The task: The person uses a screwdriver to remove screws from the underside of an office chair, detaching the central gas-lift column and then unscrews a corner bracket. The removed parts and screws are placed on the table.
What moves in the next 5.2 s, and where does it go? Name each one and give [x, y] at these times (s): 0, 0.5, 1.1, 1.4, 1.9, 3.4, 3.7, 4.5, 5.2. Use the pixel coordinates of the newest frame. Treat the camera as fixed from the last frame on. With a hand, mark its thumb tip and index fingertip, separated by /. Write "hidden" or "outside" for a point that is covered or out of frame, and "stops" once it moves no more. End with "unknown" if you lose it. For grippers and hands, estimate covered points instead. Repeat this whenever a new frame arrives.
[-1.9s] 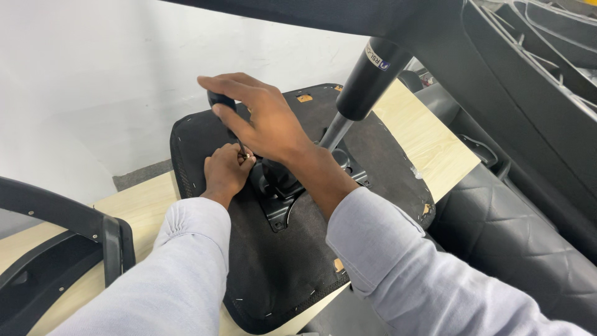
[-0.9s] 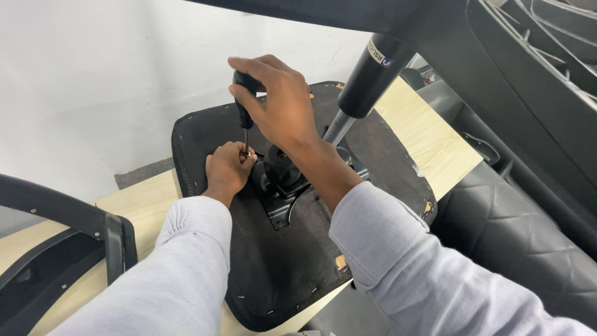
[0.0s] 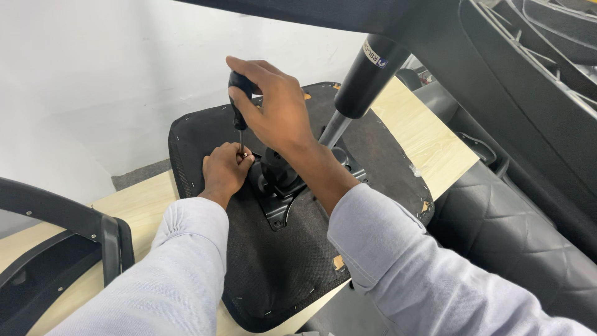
right hand: [228, 88]/[226, 54] [233, 90]/[224, 60] [214, 104]/[214, 82] [226, 91]/[215, 64] [222, 95]/[223, 70] [230, 101]/[230, 77] [227, 96]/[226, 66] [227, 101]/[223, 74] [235, 99]/[227, 58]

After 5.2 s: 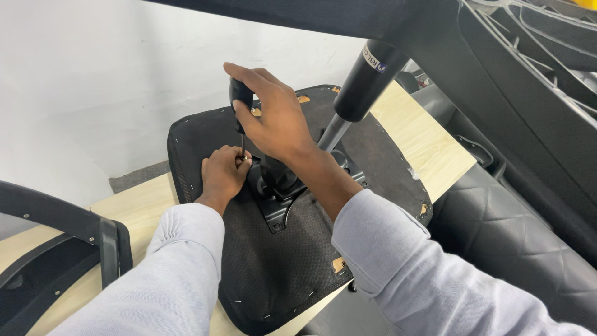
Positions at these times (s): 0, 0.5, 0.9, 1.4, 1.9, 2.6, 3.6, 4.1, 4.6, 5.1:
right hand: [233, 102]/[225, 61] [233, 100]/[225, 73] [236, 99]/[228, 64] [221, 98]/[220, 74] [227, 97]/[227, 74] [228, 94]/[228, 65] [228, 101]/[224, 69] [235, 93]/[234, 58] [233, 93]/[233, 60] [233, 98]/[229, 63]

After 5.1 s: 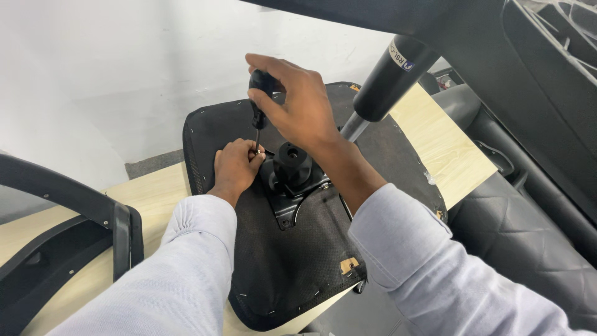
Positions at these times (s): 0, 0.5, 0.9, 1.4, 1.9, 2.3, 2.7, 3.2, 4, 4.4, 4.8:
right hand: [250, 92]/[249, 56] [241, 94]/[234, 64] [236, 100]/[235, 76] [241, 92]/[241, 67] [243, 90]/[239, 65] [244, 88]/[241, 62] [243, 96]/[241, 63] [248, 90]/[248, 64] [251, 95]/[254, 67] [236, 69]/[273, 85] [281, 99]/[264, 96]

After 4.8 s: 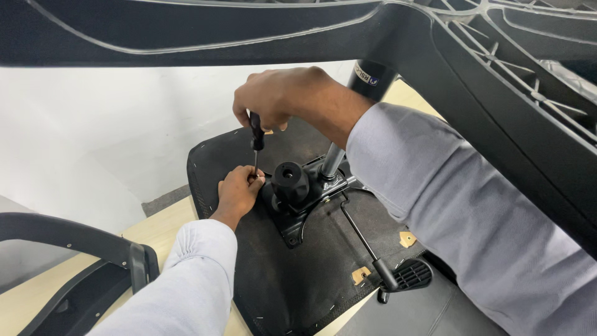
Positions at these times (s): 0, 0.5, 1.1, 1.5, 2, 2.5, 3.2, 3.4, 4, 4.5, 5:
black-handled screwdriver: [257, 137] [245, 145] [244, 150] [242, 150] [243, 150] [254, 146] [260, 143] [257, 145] [269, 146] stops
right hand: [269, 124]/[253, 123] [214, 134]/[236, 124] [210, 147]/[239, 132] [241, 153]/[214, 142] [229, 147]/[215, 126] [232, 130]/[250, 122] [247, 125]/[263, 126] [249, 132]/[242, 115] [274, 143]/[268, 119] [275, 139]/[270, 123] [274, 142]/[269, 125]

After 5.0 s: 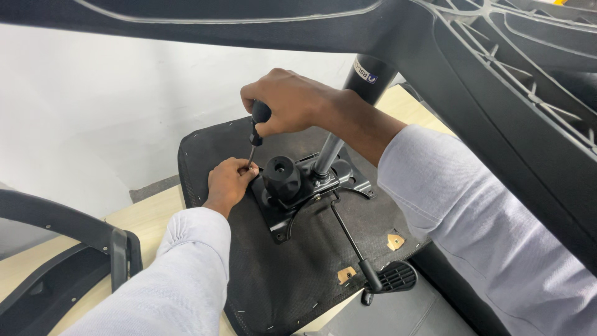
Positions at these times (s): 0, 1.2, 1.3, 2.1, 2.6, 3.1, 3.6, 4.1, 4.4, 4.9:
black-handled screwdriver: [257, 133] [245, 139] [241, 137] [234, 148] [237, 147] [241, 146] [244, 147] [243, 142] [243, 139] [238, 142]
right hand: [265, 131]/[262, 113] [222, 131]/[234, 120] [220, 132]/[222, 111] [201, 138]/[222, 132] [225, 142]/[200, 139] [229, 137]/[245, 138] [220, 147]/[232, 136] [237, 128]/[209, 114] [224, 127]/[241, 127] [235, 136]/[228, 130]

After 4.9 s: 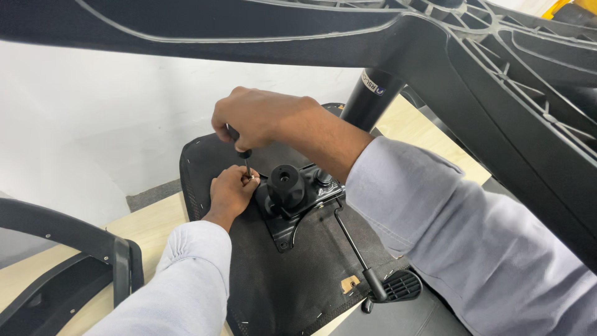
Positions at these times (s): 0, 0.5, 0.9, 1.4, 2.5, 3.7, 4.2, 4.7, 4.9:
black-handled screwdriver: [243, 151] [244, 150] [247, 165] [257, 156] [245, 163] [250, 151] stops
right hand: [240, 146]/[233, 140] [243, 150]/[221, 133] [241, 158]/[222, 154] [257, 152]/[247, 142] [245, 156]/[201, 148] [253, 151]/[240, 137] [247, 152]/[214, 136] [257, 144]/[221, 129] [242, 151]/[234, 133]

